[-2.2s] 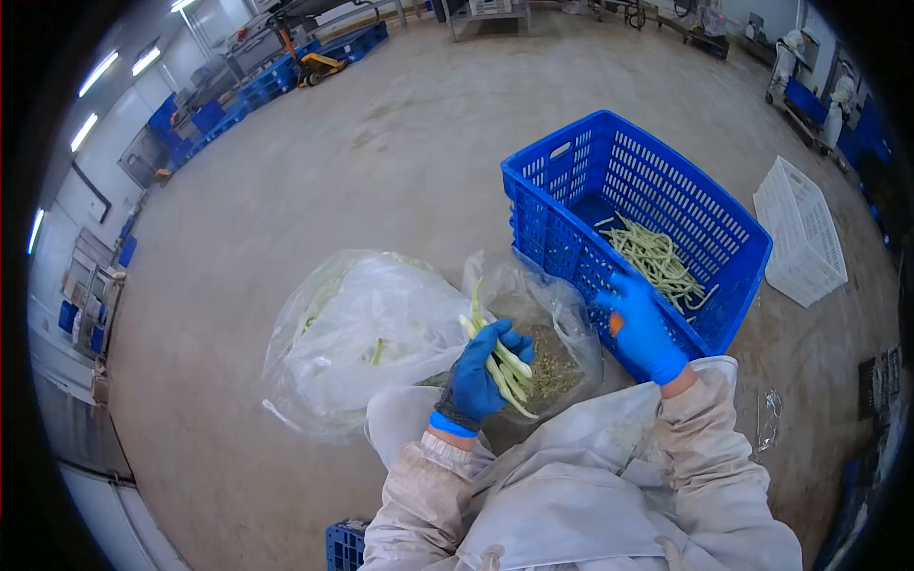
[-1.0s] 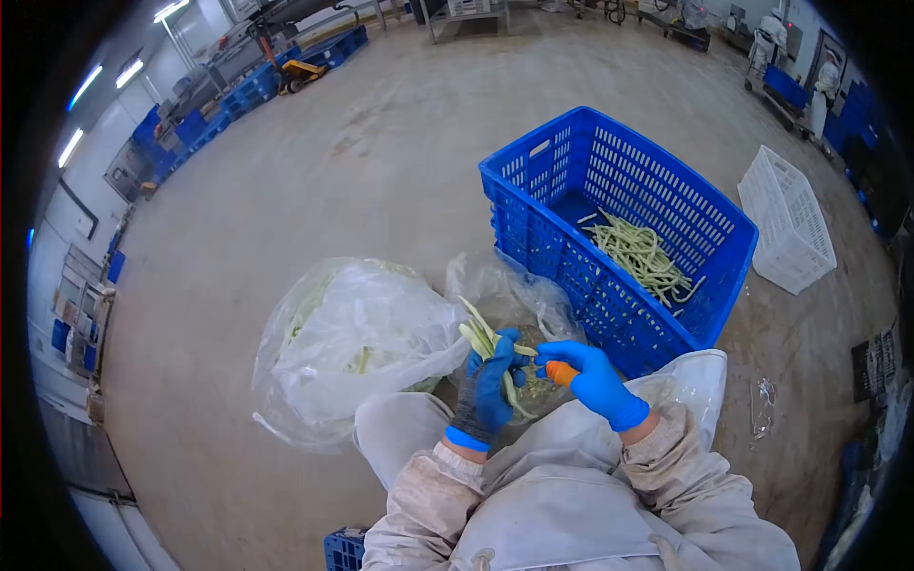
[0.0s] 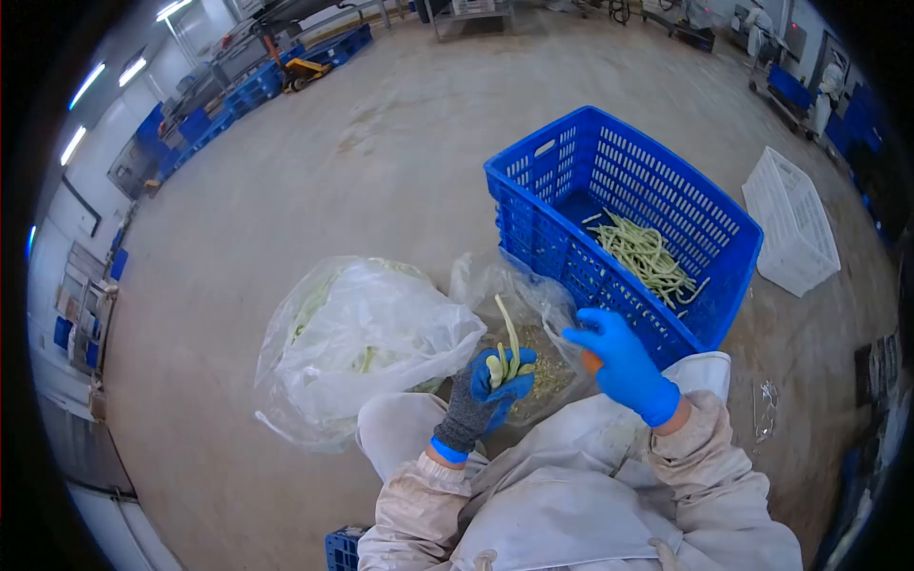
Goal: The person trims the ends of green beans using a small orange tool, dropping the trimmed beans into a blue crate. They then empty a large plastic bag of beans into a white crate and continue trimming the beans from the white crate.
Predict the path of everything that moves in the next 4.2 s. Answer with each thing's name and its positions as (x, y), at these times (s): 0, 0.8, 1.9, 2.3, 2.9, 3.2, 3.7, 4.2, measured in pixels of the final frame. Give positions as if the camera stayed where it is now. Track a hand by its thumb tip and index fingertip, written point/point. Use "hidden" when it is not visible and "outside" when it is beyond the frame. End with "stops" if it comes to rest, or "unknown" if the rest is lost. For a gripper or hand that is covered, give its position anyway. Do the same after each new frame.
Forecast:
small orange trimming tool: (590, 360) (564, 373) (538, 402) (540, 396) (541, 400) (562, 393) (572, 384) (592, 356)
handful of green beans: (506, 357) (492, 351) (464, 378) (476, 383) (465, 361) (489, 369) (516, 383) (546, 379)
left hand: (526, 376)/(527, 362) (518, 365)/(527, 353) (426, 358)/(433, 335) (442, 360)/(454, 336) (436, 340)/(451, 320) (454, 342)/(471, 323) (482, 369)/(517, 353) (556, 370)/(576, 360)
right hand: (592, 343)/(582, 322) (551, 367)/(541, 364) (526, 402)/(510, 399) (533, 393)/(522, 382) (544, 398)/(529, 380) (556, 382)/(543, 377) (569, 378)/(561, 363) (593, 353)/(589, 346)

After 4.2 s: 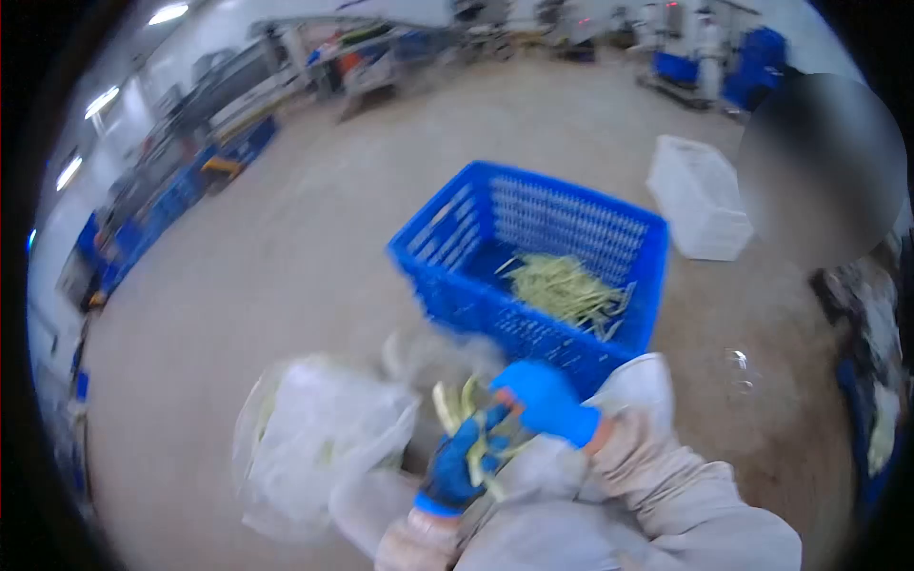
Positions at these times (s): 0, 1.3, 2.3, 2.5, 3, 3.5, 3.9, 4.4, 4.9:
small orange trimming tool: (507, 401) (517, 435) (329, 436) (313, 446) (397, 500) hidden hidden hidden hidden
handful of green beans: (470, 433) (592, 256) hidden hidden hidden hidden hidden hidden hidden
handful of green beans: hidden hidden (334, 491) (334, 491) (334, 491) (336, 479) (335, 484) (326, 485) (301, 485)
empty translucent white plastic bag: (326, 431) (326, 431) (302, 455) (277, 452) (277, 452) (282, 444) (299, 444) (306, 443) (313, 453)
left hand: (473, 423)/(492, 409) (512, 276)/(508, 248) (371, 544)/(354, 527) (334, 508)/(335, 496) (359, 515)/(341, 488) (366, 496)/(355, 486) (367, 493)/(354, 478) (359, 494)/(354, 485) (336, 486)/(337, 484)
right hand: (508, 399)/(501, 393) (519, 436)/(517, 429) (324, 436)/(310, 413) (309, 443)/(290, 422) (399, 499)/(376, 499) (382, 474)/(376, 475) (410, 489)/(411, 489) (390, 490)/(386, 488) (425, 473)/(424, 472)

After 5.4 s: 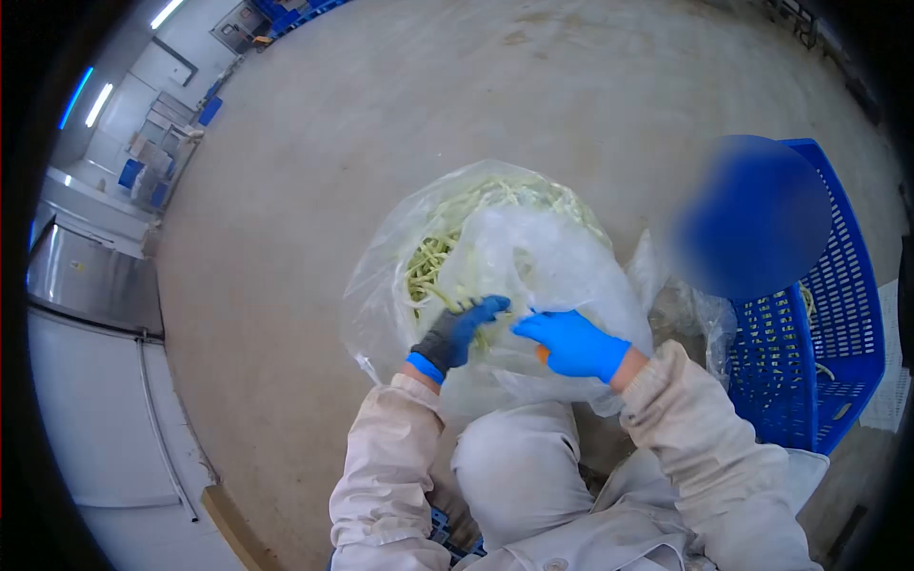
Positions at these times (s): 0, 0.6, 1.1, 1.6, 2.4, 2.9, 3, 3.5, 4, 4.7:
small orange trimming tool: (543, 354) (536, 311) (542, 288) (560, 255) (440, 500) (573, 292) (643, 274) (647, 316) (491, 275) (622, 248)
handful of green beans: (461, 311) (436, 325) (374, 322) (394, 318) (168, 543) outside outside (237, 369) (340, 252) (498, 239)
empty translucent white plastic bag: (534, 293) (536, 287) (520, 297) (534, 273) (347, 335) (323, 517) (336, 543) (321, 534) (321, 534) hidden
left hand: (487, 321)/(498, 300) (464, 339)/(480, 340) (409, 334)/(427, 337) (418, 334)/(428, 331) (170, 528)/(173, 507) outside outside (257, 311)/(265, 268) (361, 249)/(359, 235) (537, 235)/(549, 228)
right hand: (535, 346)/(517, 338) (532, 310)/(516, 306) (536, 294)/(524, 256) (566, 255)/(546, 224) (412, 480)/(350, 445) (556, 289)/(533, 277) (629, 268)/(610, 255) (640, 313)/(624, 299) (493, 271)/(489, 269) (613, 238)/(611, 225)

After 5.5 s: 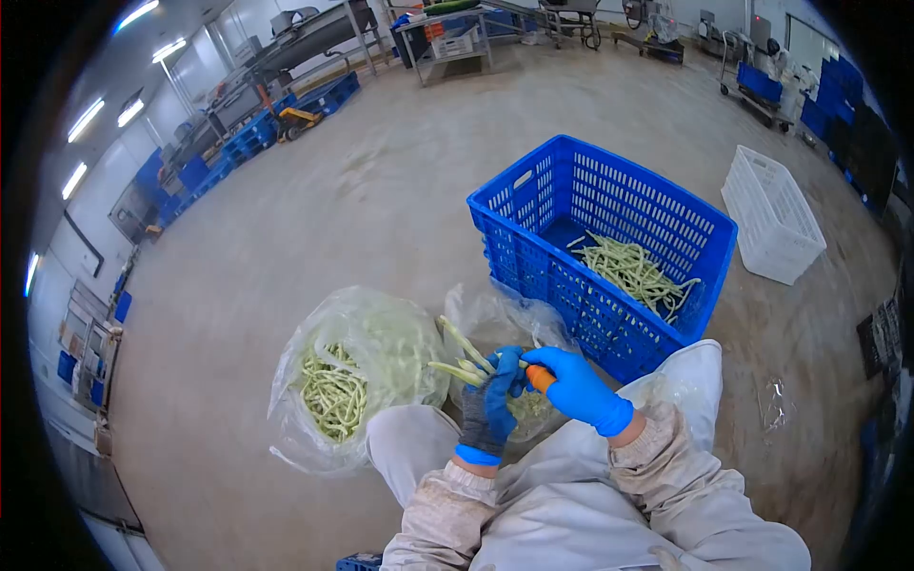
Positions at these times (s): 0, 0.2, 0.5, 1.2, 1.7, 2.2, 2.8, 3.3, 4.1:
small orange trimming tool: (540, 377) (536, 379) (554, 364) (559, 378) (562, 386) (599, 330) (572, 370) (563, 361) (521, 399)
handful of green beans: (473, 365) (470, 369) (474, 367) (489, 381) (490, 378) (491, 383) (507, 399) (480, 375) (474, 390)
left hand: (508, 357)/(521, 355) (507, 361)/(521, 359) (507, 371)/(517, 374) (516, 398)/(517, 394) (518, 389)/(526, 388) (514, 388)/(529, 383) (520, 404)/(516, 398) (509, 373)/(519, 362) (460, 369)/(477, 342)
right hand: (533, 372)/(523, 359) (531, 375)/(523, 360) (546, 363)/(538, 353) (544, 394)/(533, 391) (551, 380)/(538, 354) (590, 328)/(583, 309) (567, 370)/(551, 362) (554, 359)/(544, 354) (515, 397)/(506, 385)

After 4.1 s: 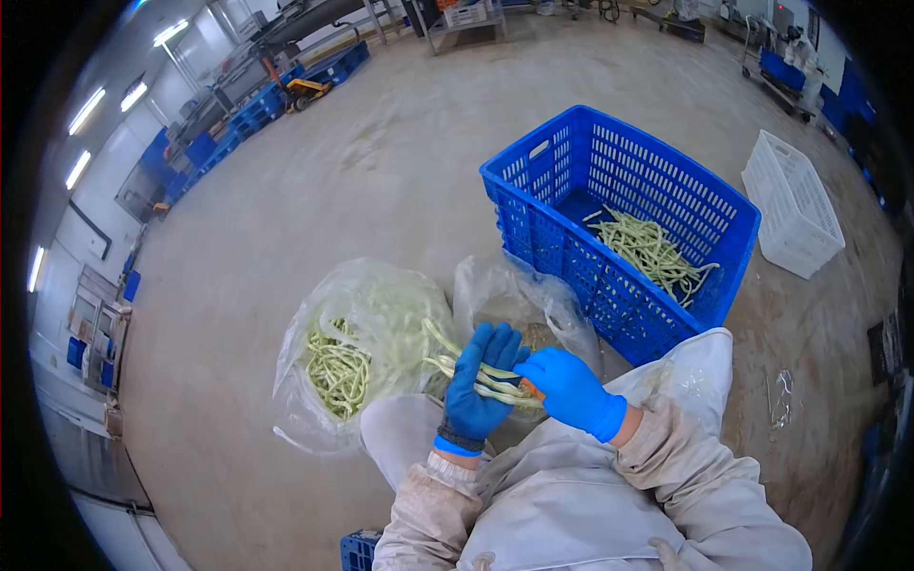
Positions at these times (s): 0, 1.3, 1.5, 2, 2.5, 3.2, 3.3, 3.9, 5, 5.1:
small orange trimming tool: (531, 388) (548, 338) (643, 236) (562, 374) (565, 369) (535, 398) (538, 394) (564, 362) (616, 351) (615, 350)
handful of green beans: (483, 377) (518, 392) (506, 377) (520, 380) (514, 379) (477, 387) (478, 384) (499, 391) (551, 333) (544, 330)
left hand: (468, 355)/(487, 326) (542, 389)/(563, 383) (533, 387)/(546, 378) (540, 393)/(540, 379) (536, 381)/(537, 362) (428, 345)/(441, 316) (432, 346)/(454, 321) (513, 382)/(534, 371) (585, 337)/(588, 330) (578, 340)/(581, 334)
right hand: (525, 386)/(516, 373) (538, 337)/(529, 317) (648, 214)/(649, 189) (555, 376)/(547, 367) (556, 369)/(548, 364) (523, 398)/(504, 369) (524, 398)/(505, 378) (562, 358)/(550, 347) (607, 339)/(598, 317) (600, 342)/(590, 325)

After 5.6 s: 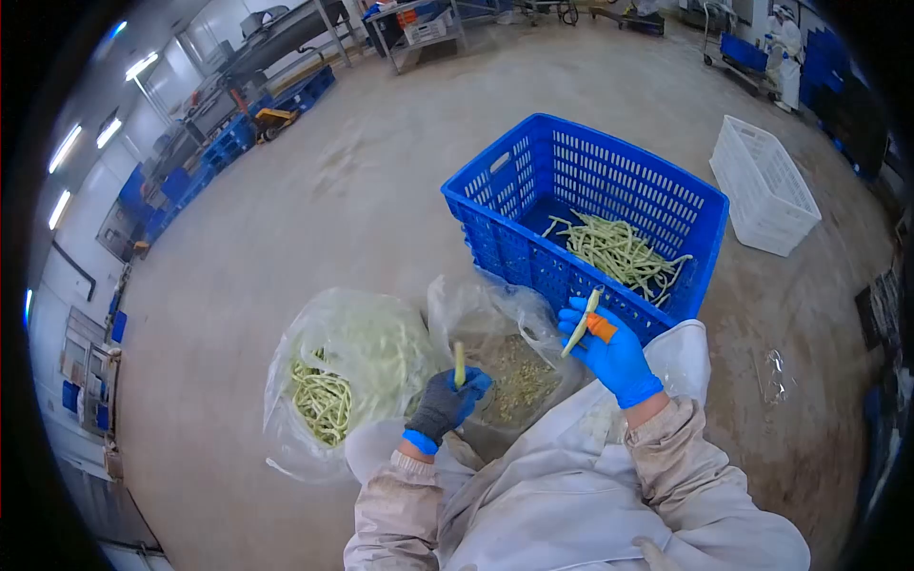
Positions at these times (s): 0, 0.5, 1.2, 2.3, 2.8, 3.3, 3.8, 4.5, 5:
small orange trimming tool: (600, 327) (544, 382) (563, 348) hidden (522, 393) (551, 367) (548, 356) (548, 369) (515, 379)
handful of green beans: (460, 367) (492, 356) (462, 367) (466, 364) (465, 381) (511, 387) (500, 365) (413, 375) (446, 351)
left hand: (482, 384)/(482, 382) (532, 364)/(528, 347) (494, 358)/(495, 345) (484, 358)/(493, 363) (493, 371)/(506, 375) (533, 404)/(553, 394) (512, 376)/(511, 350) (365, 343)/(375, 321) (461, 358)/(474, 346)
right hand: (595, 314)/(579, 302) (539, 382)/(527, 336) (554, 346)/(548, 345) (543, 386)/(529, 387) (517, 388)/(506, 360) (546, 354)/(519, 343) (539, 357)/(530, 349) (542, 364)/(533, 336) (505, 376)/(498, 369)

